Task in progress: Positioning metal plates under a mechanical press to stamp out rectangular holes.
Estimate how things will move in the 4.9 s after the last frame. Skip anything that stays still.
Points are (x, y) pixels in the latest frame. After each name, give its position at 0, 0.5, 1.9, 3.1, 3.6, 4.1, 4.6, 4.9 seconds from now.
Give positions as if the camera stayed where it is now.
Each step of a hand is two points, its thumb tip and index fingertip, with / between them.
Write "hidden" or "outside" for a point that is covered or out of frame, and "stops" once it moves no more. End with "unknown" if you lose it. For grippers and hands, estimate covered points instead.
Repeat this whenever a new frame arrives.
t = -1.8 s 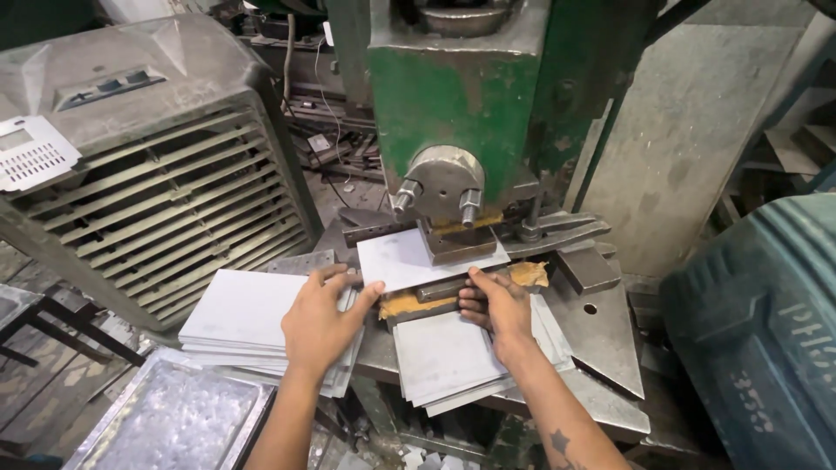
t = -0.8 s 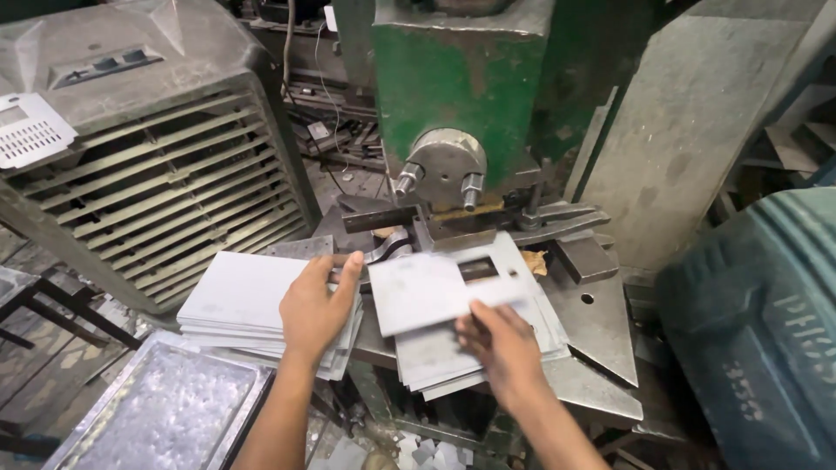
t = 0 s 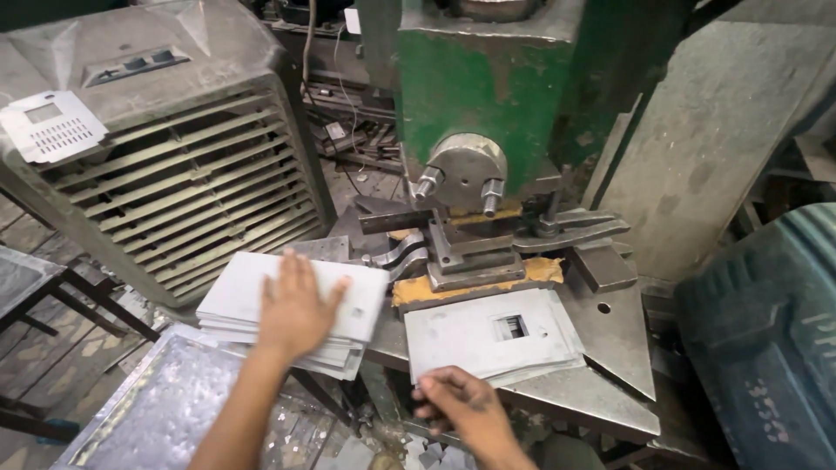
grey metal plate: (294, 296) (446, 290) (450, 240) (451, 243) (452, 244) (452, 242) (455, 263) (481, 324)
left hand: (348, 279)/(304, 251) (390, 290)/(348, 267) (404, 282)/(345, 238) (401, 276)/(348, 249) (401, 278)/(348, 248) (402, 279)/(346, 242) (377, 258)/(380, 281) (376, 254)/(366, 262)
right hand: (431, 380)/(423, 385) (492, 307)/(484, 314) (483, 261)/(471, 274) (492, 264)/(483, 274) (493, 263)/(484, 275) (496, 261)/(485, 275) (489, 262)/(486, 270) (514, 340)/(514, 353)

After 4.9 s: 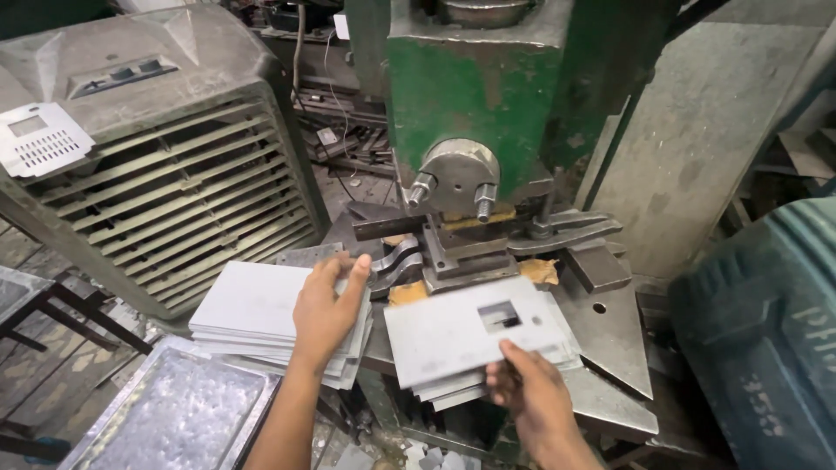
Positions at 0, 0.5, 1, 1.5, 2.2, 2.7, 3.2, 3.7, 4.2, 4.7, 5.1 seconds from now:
grey metal plate: (268, 302) (277, 305) (371, 334) (193, 350) (323, 321) (422, 268) (425, 254) (438, 251) stops
left hand: (364, 261)/(354, 269) (289, 258)/(246, 250) (359, 298)/(324, 284) (253, 300)/(217, 279) (336, 274)/(313, 253) (391, 307)/(348, 266) (381, 287)/(350, 256) (396, 282)/(360, 247) (394, 281)/(361, 261) (390, 282)/(362, 263) (398, 284)/(356, 260)
right hand: (505, 342)/(505, 355) (467, 364)/(462, 392) (423, 347)/(417, 352) (344, 454)/outside (389, 348)/(383, 347) (491, 290)/(490, 292) (483, 266)/(485, 279) (496, 263)/(494, 276) stops

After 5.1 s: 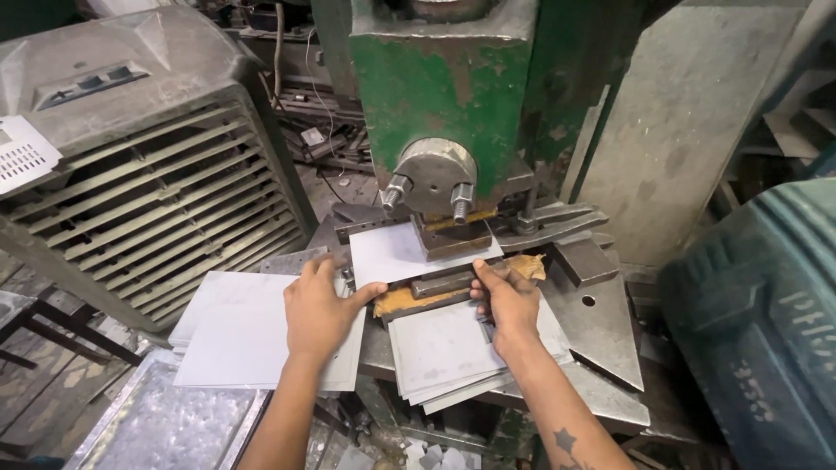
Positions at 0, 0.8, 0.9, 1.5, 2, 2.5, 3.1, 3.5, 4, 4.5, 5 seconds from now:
grey metal plate: (423, 251) (422, 250) (422, 251) (420, 251) (430, 272) (479, 338) (457, 346) stops
grey metal plate: (263, 349) (263, 349) (263, 349) (263, 349) (263, 349) (263, 349) (315, 353) (415, 296) (400, 261) (413, 256) (419, 255)
left hand: (384, 289)/(341, 267) (384, 288)/(344, 268) (385, 289)/(343, 270) (384, 288)/(343, 259) (350, 263)/(354, 287) (348, 269)/(340, 266) (351, 310)/(299, 286) (366, 306)/(337, 281) (377, 311)/(334, 273) (382, 293)/(319, 269) (383, 292)/(319, 266)
right hand: (478, 263)/(485, 279) (477, 263)/(483, 278) (477, 264)/(483, 278) (479, 264)/(483, 277) (456, 269)/(456, 273) (498, 351)/(501, 378) (403, 391)/(399, 382) (470, 304)/(461, 314) (459, 269)/(459, 272) (468, 268)/(471, 280) (468, 267)/(470, 278)

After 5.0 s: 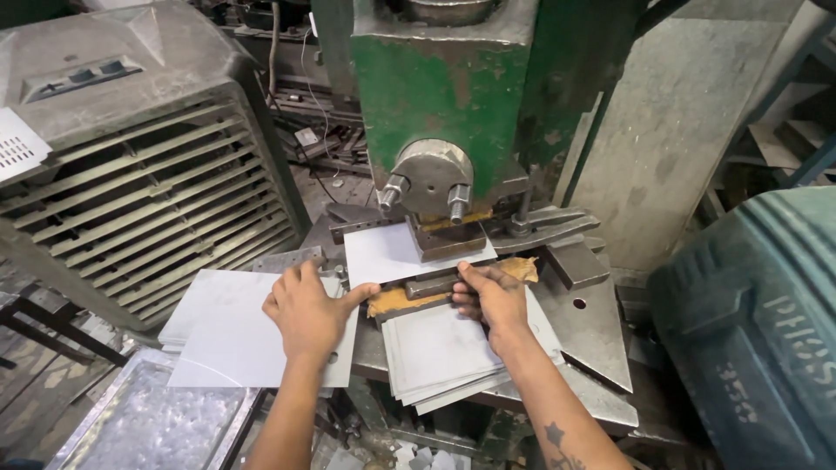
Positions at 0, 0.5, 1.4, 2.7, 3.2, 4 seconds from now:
grey metal plate: (418, 252) (416, 252) (414, 251) (457, 349) stops
grey metal plate: (256, 349) (256, 349) (256, 349) (331, 349) (415, 307) (416, 252)
left hand: (379, 290)/(315, 263) (379, 290)/(319, 268) (383, 290)/(338, 269) (362, 252)/(366, 252) (250, 257)/(260, 259) (310, 272)/(290, 267)
right hand: (464, 266)/(466, 277) (464, 266)/(465, 277) (463, 266)/(467, 279) (406, 371)/(398, 368) (489, 303)/(487, 307) (473, 262)/(475, 266)

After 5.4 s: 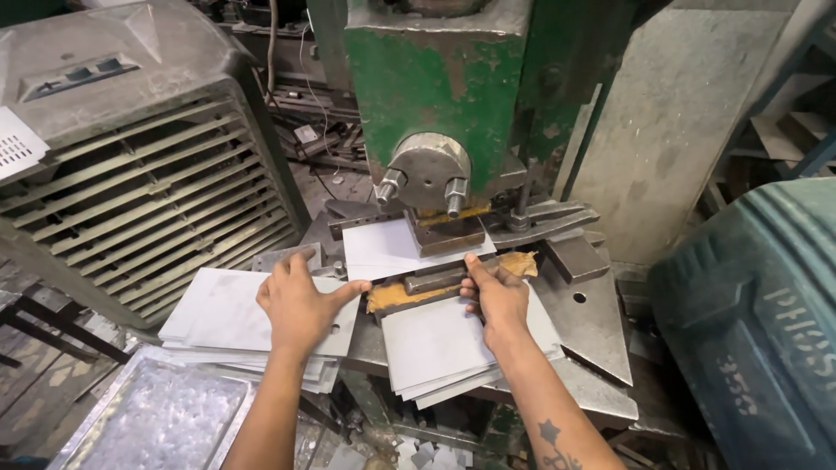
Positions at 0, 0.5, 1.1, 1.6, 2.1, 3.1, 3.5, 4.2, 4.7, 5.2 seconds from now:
grey metal plate: (417, 244) (417, 244) (417, 241) (418, 244) (471, 319) (454, 338) stops
grey metal plate: (259, 311) (259, 311) (259, 311) (259, 311) (259, 311) (400, 267) (396, 251) (414, 246) stops
left hand: (368, 287)/(307, 254) (368, 286)/(310, 252) (367, 283)/(314, 246) (346, 264)/(347, 272) (336, 254)/(328, 257) (367, 281)/(329, 265) (372, 295)/(320, 261) (384, 285)/(343, 251) (384, 283)/(329, 244) (385, 281)/(336, 252)
right hand: (469, 257)/(475, 276) (471, 256)/(474, 274) (471, 254)/(476, 270) (451, 254)/(449, 264) (512, 344)/(509, 349) (461, 273)/(455, 278) (454, 263)/(456, 271) (471, 260)/(473, 271) stops

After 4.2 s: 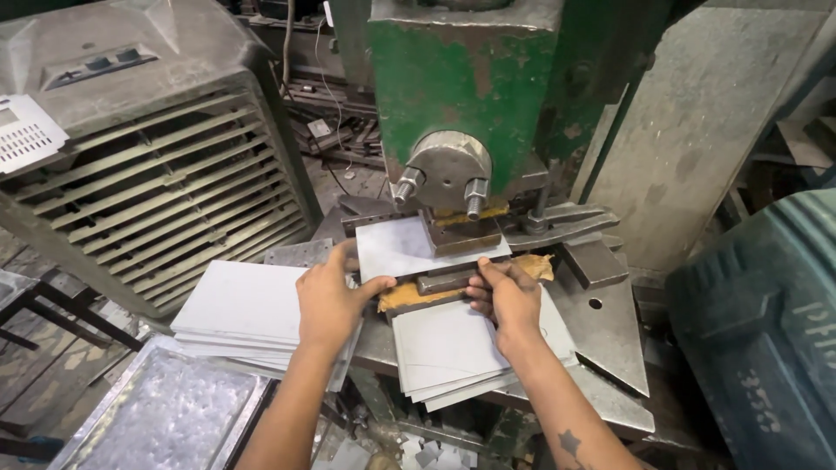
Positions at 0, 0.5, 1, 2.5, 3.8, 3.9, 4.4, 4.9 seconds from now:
grey metal plate: (431, 245) (431, 246) (432, 246) (480, 330) (464, 339) stops
grey metal plate: (256, 302) (256, 302) (256, 302) (256, 302) (418, 247) (417, 248) (428, 244) (428, 245)
left hand: (395, 283)/(354, 247) (396, 281)/(341, 240) (396, 279)/(348, 248) (313, 238)/(327, 246) (392, 298)/(337, 251) (386, 296)/(329, 249) (389, 283)/(351, 237) (386, 279)/(331, 239)
right hand: (483, 260)/(485, 272) (483, 261)/(483, 273) (485, 259)/(486, 272) (509, 348)/(512, 375) (463, 265)/(461, 270) (462, 265)/(459, 270) (476, 261)/(476, 270) (475, 261)/(475, 270)

